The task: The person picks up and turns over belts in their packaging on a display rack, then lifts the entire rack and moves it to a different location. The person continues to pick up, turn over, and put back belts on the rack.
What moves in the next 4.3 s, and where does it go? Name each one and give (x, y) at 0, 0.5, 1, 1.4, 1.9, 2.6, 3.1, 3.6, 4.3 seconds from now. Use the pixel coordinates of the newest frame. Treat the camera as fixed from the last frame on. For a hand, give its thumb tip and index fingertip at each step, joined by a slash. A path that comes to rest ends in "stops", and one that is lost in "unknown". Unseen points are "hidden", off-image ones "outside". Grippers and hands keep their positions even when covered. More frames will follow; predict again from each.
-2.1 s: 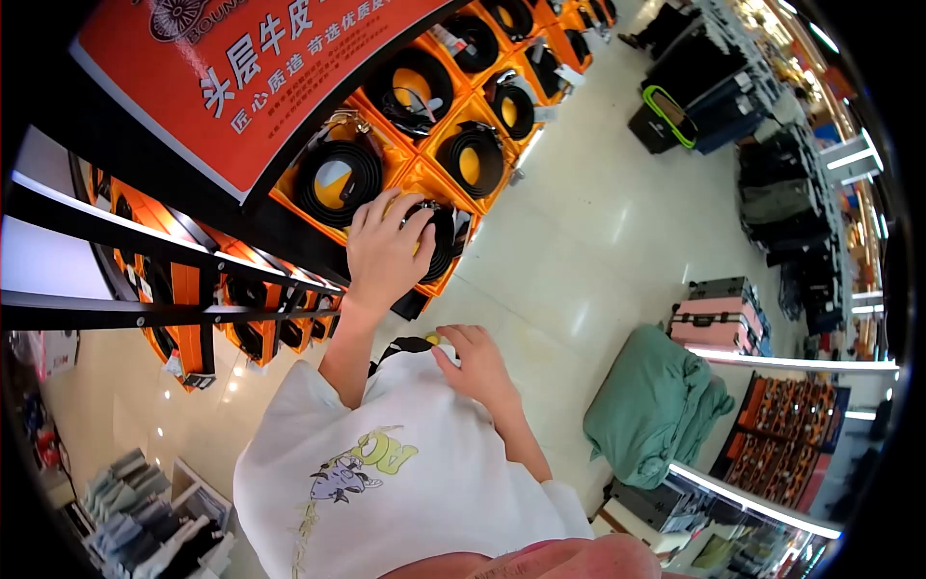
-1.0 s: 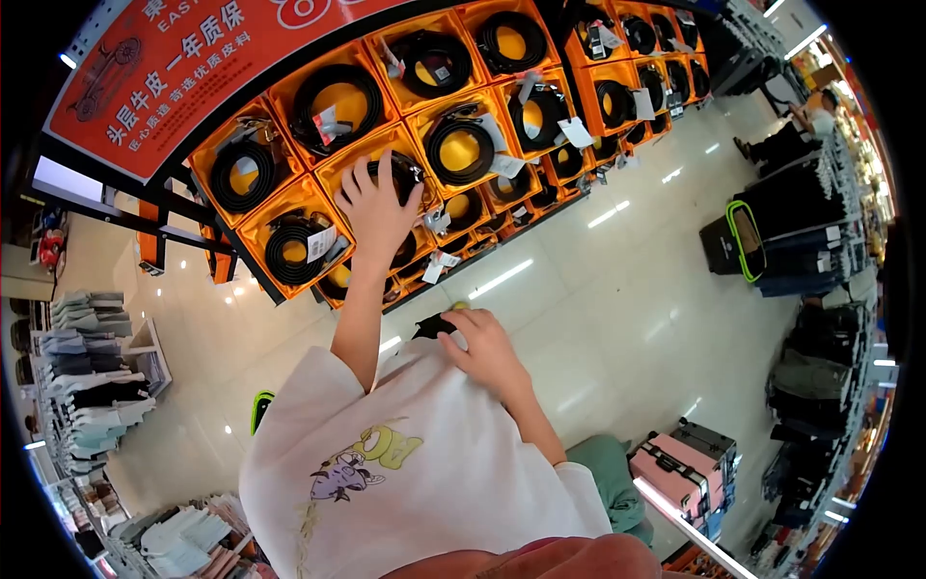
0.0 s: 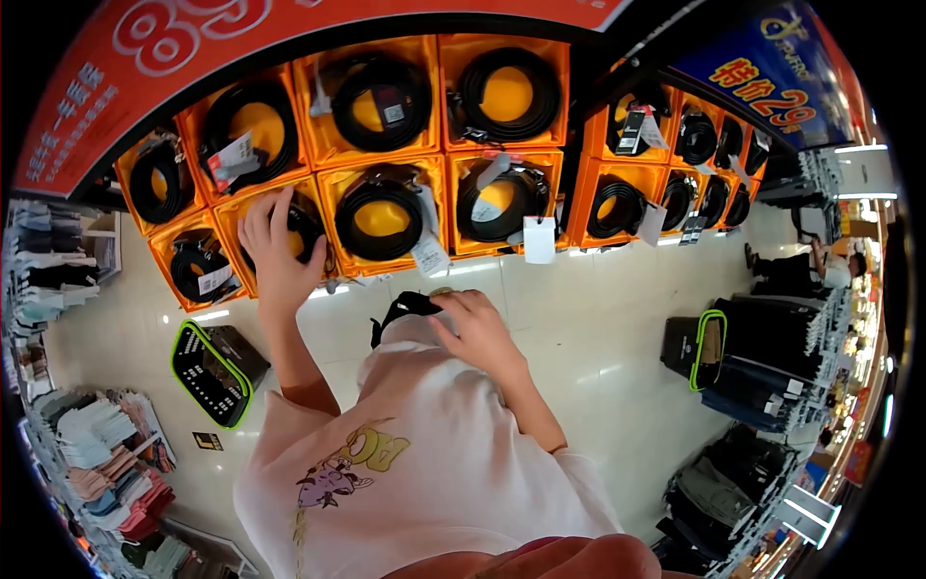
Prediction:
left hand: (314, 235)/(292, 190) (536, 192)/(543, 184) (697, 223)/(703, 204) (683, 212)/(693, 181) (681, 197)/(696, 182) (727, 210)/(738, 199) (734, 226)/(735, 212) (736, 214)/(734, 206) (731, 212)/(726, 204)
right hand: (434, 320)/(435, 301) (531, 310)/(532, 291) (643, 314)/(647, 300) (664, 307)/(667, 295) (721, 258)/(724, 249) (744, 208)/(746, 200) (750, 213)/(752, 206) (752, 231)/(753, 225) (743, 188)/(742, 184)

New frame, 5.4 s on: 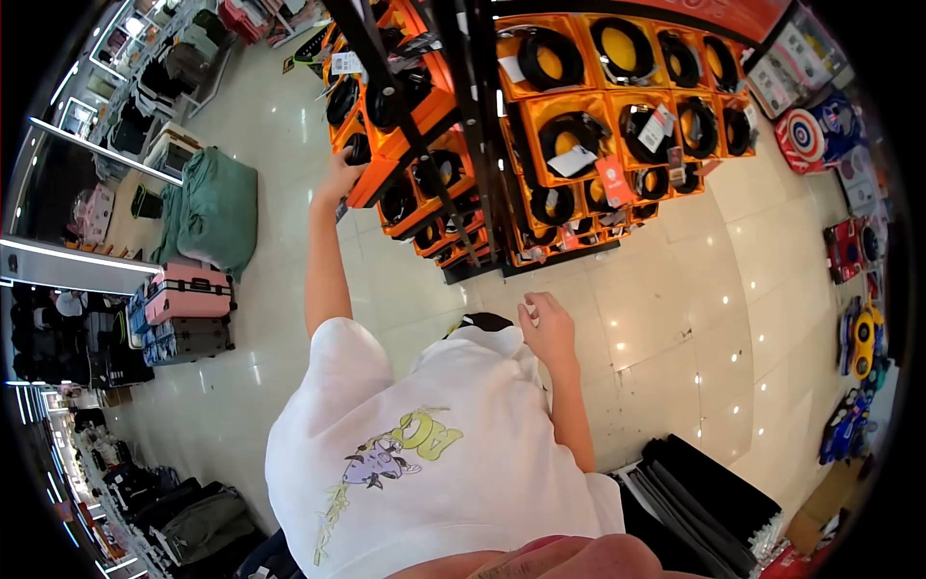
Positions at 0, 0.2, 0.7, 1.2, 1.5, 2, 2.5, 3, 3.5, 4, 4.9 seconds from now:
left hand: (369, 164)/(363, 157) (371, 161)/(357, 146) (353, 152)/(344, 144) (526, 146)/(505, 133) (676, 137)/(672, 121) (665, 116)/(654, 106) (668, 133)/(658, 113) (748, 104)/(746, 97) (737, 101)/(738, 94) (738, 101)/(740, 94) (746, 143)/(737, 138)
right hand: (521, 308)/(525, 300) (533, 327)/(538, 319) (566, 329)/(568, 321) (648, 276)/(649, 269) (657, 269)/(655, 262) (723, 231)/(720, 225) (743, 226)/(739, 221) (759, 181)/(756, 177) (756, 137)/(752, 133) (755, 139)/(754, 138) (782, 155)/(780, 149)

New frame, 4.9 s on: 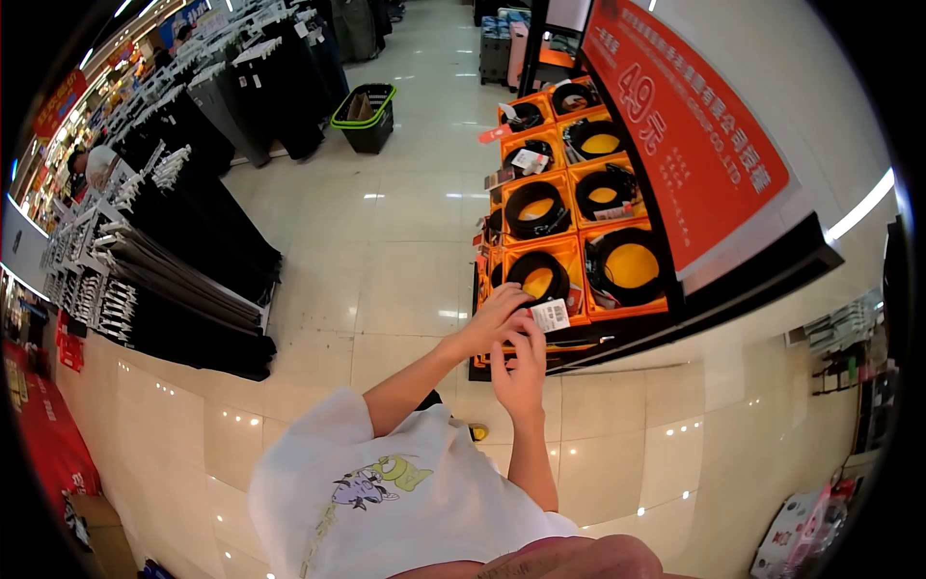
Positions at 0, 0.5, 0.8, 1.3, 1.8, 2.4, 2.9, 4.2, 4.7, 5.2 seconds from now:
left hand: (524, 317)/(531, 298) (513, 324)/(528, 300) (505, 331)/(523, 305) (498, 331)/(525, 302) (482, 262)/(502, 256) (525, 150)/(534, 134) (522, 159)/(533, 139) (408, 122)/(411, 124) (445, 105)/(448, 108) (478, 101)/(483, 106)
right hand: (494, 346)/(503, 335) (535, 276)/(550, 267) (538, 272)/(552, 270) (550, 274)/(559, 268) (558, 265)/(564, 263) (565, 221)/(563, 222) (533, 166)/(532, 165) (510, 102)/(521, 100) (521, 105)/(528, 105) (521, 106)/(527, 103)

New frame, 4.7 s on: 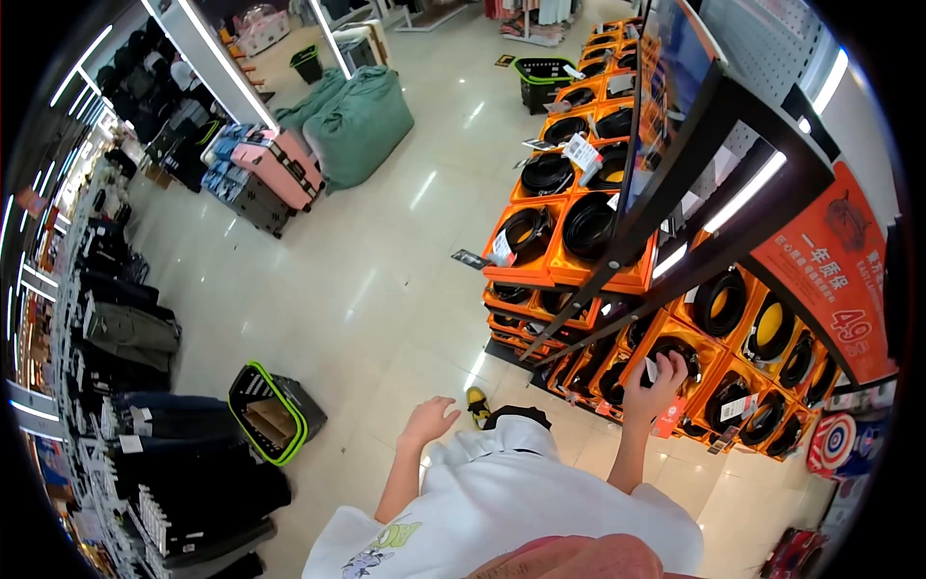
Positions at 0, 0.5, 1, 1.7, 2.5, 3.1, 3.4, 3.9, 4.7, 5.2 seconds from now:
left hand: (458, 412)/(453, 401) (463, 351)/(463, 342) (414, 280)/(417, 273) (390, 232)/(394, 230) (445, 171)/(446, 175) (475, 155)/(476, 160) (492, 134)/(495, 139) (552, 76)/(563, 76) (564, 111)/(579, 111) (576, 117)/(589, 114)
right hand: (644, 358)/(659, 353) (657, 365)/(675, 363) (621, 344)/(651, 351) (478, 183)/(485, 178) (524, 120)/(538, 116) (544, 113)/(557, 114) (552, 107)/(561, 109) (536, 109)/(544, 110) (548, 125)/(557, 132) (552, 133)/(563, 137)

